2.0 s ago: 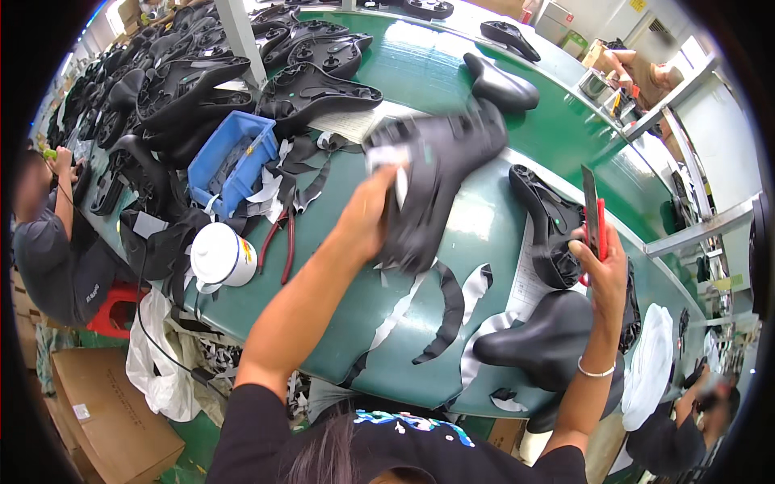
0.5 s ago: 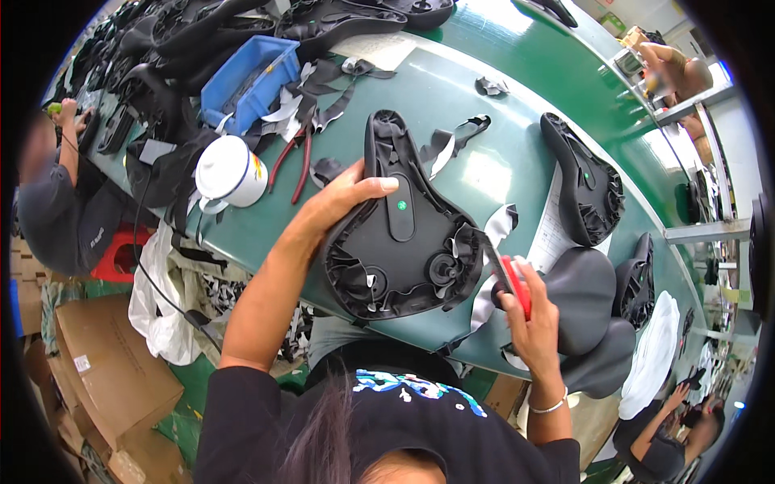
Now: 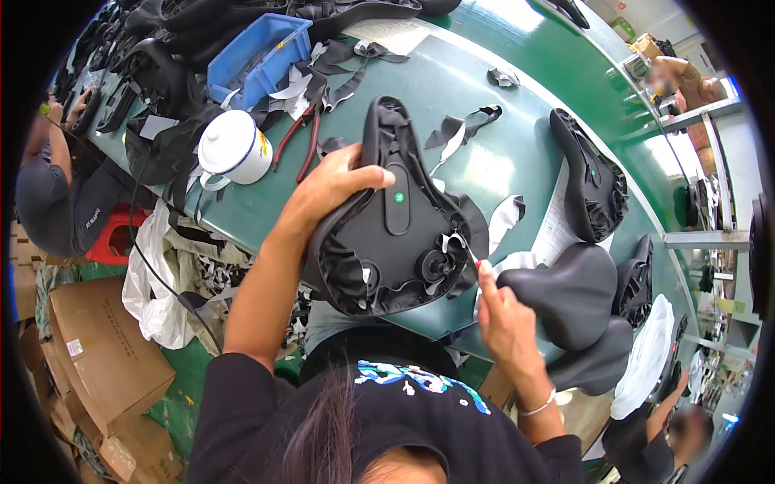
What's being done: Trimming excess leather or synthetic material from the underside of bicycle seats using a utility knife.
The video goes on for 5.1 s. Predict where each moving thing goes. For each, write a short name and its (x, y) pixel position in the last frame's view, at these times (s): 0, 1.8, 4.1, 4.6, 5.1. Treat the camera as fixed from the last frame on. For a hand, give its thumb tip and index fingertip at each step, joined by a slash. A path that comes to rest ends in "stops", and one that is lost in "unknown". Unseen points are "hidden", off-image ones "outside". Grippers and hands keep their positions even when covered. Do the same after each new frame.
red utility knife: (477, 265) (485, 268) (559, 126) outside (526, 202)
black bicycle seat: (394, 230) (407, 251) outside stops
black bicycle seat: (357, 11) (357, 11) (357, 11) (358, 3) (457, 188)
left hand: (387, 179)/(383, 171) (450, 199)/(439, 188) (440, 229)/(451, 221) (458, 178)/(457, 182) (396, 104)/(439, 134)
right hand: (481, 306)/(481, 263) (490, 293)/(494, 252) (533, 153)/(549, 124) (377, 8)/(385, 8) (519, 224)/(516, 193)

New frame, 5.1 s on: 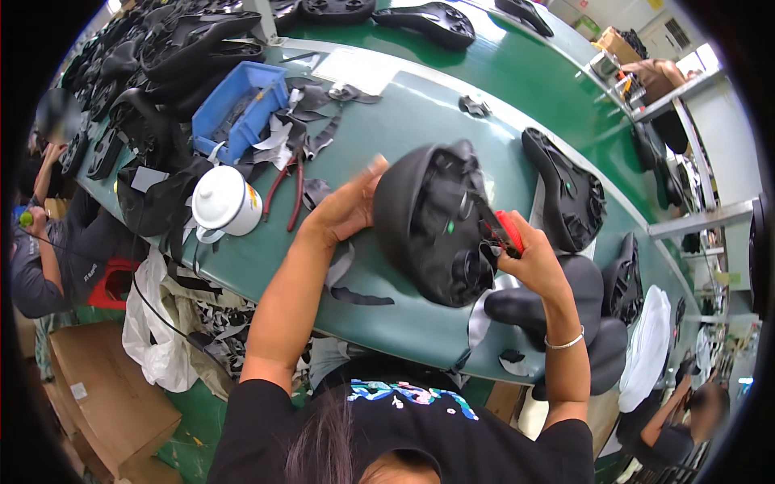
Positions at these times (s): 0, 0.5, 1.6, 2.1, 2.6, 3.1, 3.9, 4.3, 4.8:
red utility knife: (503, 230) (480, 274) (471, 273) (465, 319) (465, 297) (467, 262) (484, 282) (489, 300) (488, 358)
black bicycle seat: (436, 224) (405, 273) (372, 302) (384, 298) (393, 285) (397, 275) (401, 316) (413, 329) (468, 67)
black and white leather strip: hidden hidden (444, 282) (386, 219) (363, 219) (424, 233) (250, 293) (439, 289) (298, 170)
left hand: (370, 153)/(413, 176) (425, 220)/(411, 204) (433, 283)/(424, 258) (393, 220)/(406, 233) (385, 207)/(390, 219) (424, 224)/(425, 218) (227, 255)/(266, 297) (451, 285)/(452, 286) (353, 156)/(356, 143)
right hand: (498, 252)/(493, 223) (503, 298)/(485, 270) (459, 299)/(475, 254) (471, 338)/(470, 302) (465, 319)/(475, 282) (476, 287)/(480, 250) (509, 302)/(484, 277) (505, 321)/(493, 288) (479, 372)/(493, 341)

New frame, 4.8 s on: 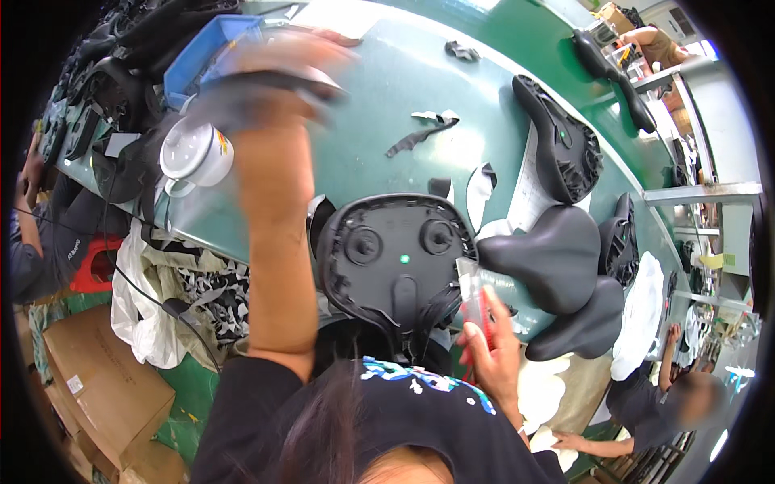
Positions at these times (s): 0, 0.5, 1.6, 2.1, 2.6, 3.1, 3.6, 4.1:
red utility knife: (477, 312) (594, 182) (444, 239) (422, 195) (484, 240) (458, 244) (457, 187) (467, 248)
black bicycle seat: (561, 143) (553, 145) (353, 212) (347, 247) (349, 259) (354, 245) (374, 223) (376, 270)
black and white leather strip: (254, 91) (379, 119) hidden hidden hidden hidden hidden hidden
left hand: (314, 69)/(320, 61) (433, 145)/(430, 129) (347, 137)/(338, 141) (304, 190)/(293, 188) (414, 219)/(393, 215) (419, 162)/(416, 157) (305, 132)/(348, 144) (340, 213)/(334, 183)
right hand: (469, 327)/(483, 293) (587, 174)/(584, 172) (458, 278)/(450, 234) (422, 214)/(431, 171) (479, 254)/(496, 211) (458, 261)/(463, 214) (488, 206)/(462, 176) (493, 274)/(472, 235)

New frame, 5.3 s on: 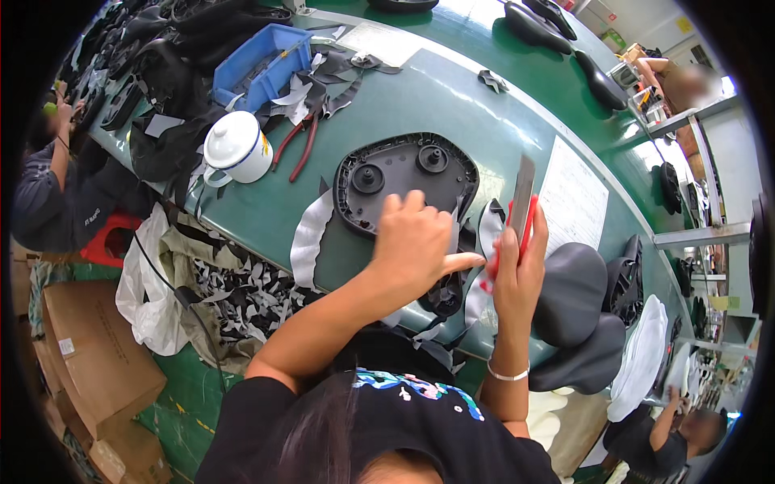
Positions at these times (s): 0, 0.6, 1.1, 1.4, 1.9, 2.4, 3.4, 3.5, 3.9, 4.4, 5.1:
red utility knife: (517, 224) (467, 322) (538, 185) (558, 83) (508, 29) (461, 146) (456, 293) (474, 298) (544, 200) (467, 236) (458, 250)
black bicycle seat: (409, 194) (412, 203) (430, 177) (390, 16) (390, 16) (390, 16) (390, 16) (390, 16) (390, 16) (390, 16) hidden
black bicycle seat: (535, 29) (535, 29) (535, 29) (535, 29) outside (511, 41) (376, 222) (373, 230) (384, 246) (390, 251) (388, 218)
black leather strip: hidden hidden hidden hidden hidden hidden hidden hidden (479, 222) (419, 198) (381, 139)
left hand: (467, 245)/(432, 239) (434, 212)/(422, 229) (408, 111)/(400, 134) (462, 112)/(455, 105) (462, 126)/(456, 125) (424, 83)/(430, 86) (353, 176)/(346, 172) (345, 188)/(337, 182) (327, 224)/(286, 189) (431, 204)/(418, 208) (370, 112)/(376, 136)
right hand: (508, 229)/(531, 200) (472, 343)/(477, 305) (519, 195)/(525, 170) (544, 82)/(551, 74) (503, 18)/(512, 22) (482, 156)/(480, 127) (452, 322)/(464, 283) (464, 308)/(481, 274) (522, 208)/(534, 191) (479, 264)/(473, 225) (479, 279)/(468, 240)

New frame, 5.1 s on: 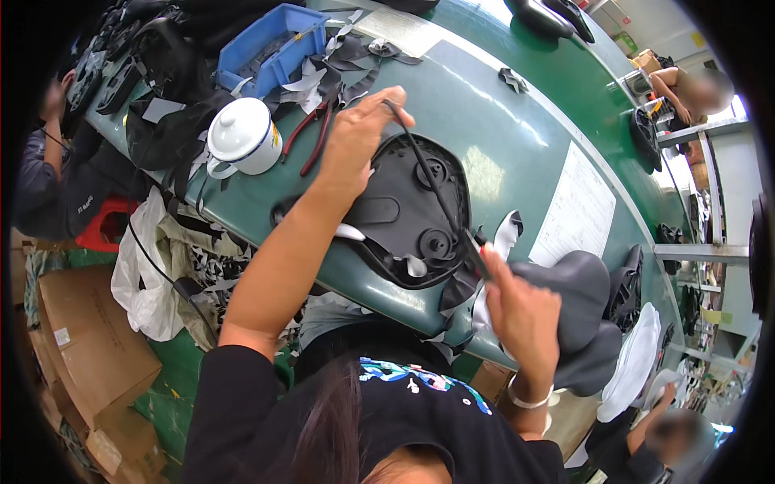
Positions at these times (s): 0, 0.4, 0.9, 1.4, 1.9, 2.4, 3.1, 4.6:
red utility knife: (478, 255) (489, 244) (502, 291) (497, 289) (625, 132) (520, 3) (468, 265) (526, 213)
black bicycle seat: (402, 212) (418, 277) (414, 284) outside outside outside outside hidden
black bicycle seat: (541, 18) (541, 18) (541, 18) (541, 18) (541, 18) outside (472, 146) (431, 260)
black leather strip: (406, 131) (312, 156) (479, 181) (399, 128) (399, 119) stops
left hand: (398, 102)/(402, 128) (211, 122)/(228, 190) (499, 135)/(498, 156) (409, 163)/(388, 138) (435, 30)/(435, 31) (491, 137)/(487, 132) (448, 92)/(456, 110) (415, 225)/(406, 183)
right hand: (496, 286)/(489, 247) (515, 277)/(496, 241) (512, 319)/(511, 280) (469, 302)/(517, 262) (608, 127)/(616, 121) outside (489, 254)/(482, 236) (499, 234)/(513, 207)

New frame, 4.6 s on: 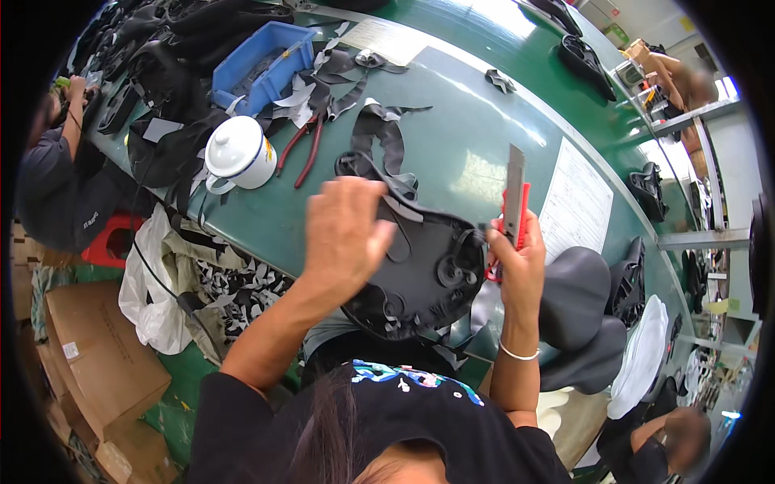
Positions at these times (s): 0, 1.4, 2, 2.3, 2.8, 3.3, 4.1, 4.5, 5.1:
red utility knife: (512, 212) (489, 232) (514, 256) (484, 211) (538, 235) (495, 193) (574, 170) (510, 19) (518, 54)
black bicycle seat: (418, 266) (407, 211) (404, 247) (405, 249) (410, 248) (424, 258) (408, 194) (415, 165) (419, 169)
black bicycle seat: (587, 64) (587, 64) (587, 64) (587, 64) (587, 64) (587, 64) (587, 64) outside (464, 28)
white-backed leather strip: (482, 232) (459, 121) (378, 145) stops
left hand: (401, 233)/(388, 193) (457, 115)/(441, 114) (415, 187)/(395, 184) (414, 188)/(394, 187) (413, 186)/(398, 178) (461, 226)/(465, 205) (425, 149)/(416, 147) (425, 186)/(423, 180) (423, 178)/(419, 170)
right hand: (486, 235)/(499, 207) (499, 267)/(498, 225) (488, 274)/(513, 231) (468, 238)/(488, 197) (507, 250)/(512, 216) (472, 219)/(484, 189) (557, 187)/(568, 167) (499, 16)/(504, 15) (513, 62)/(509, 58)

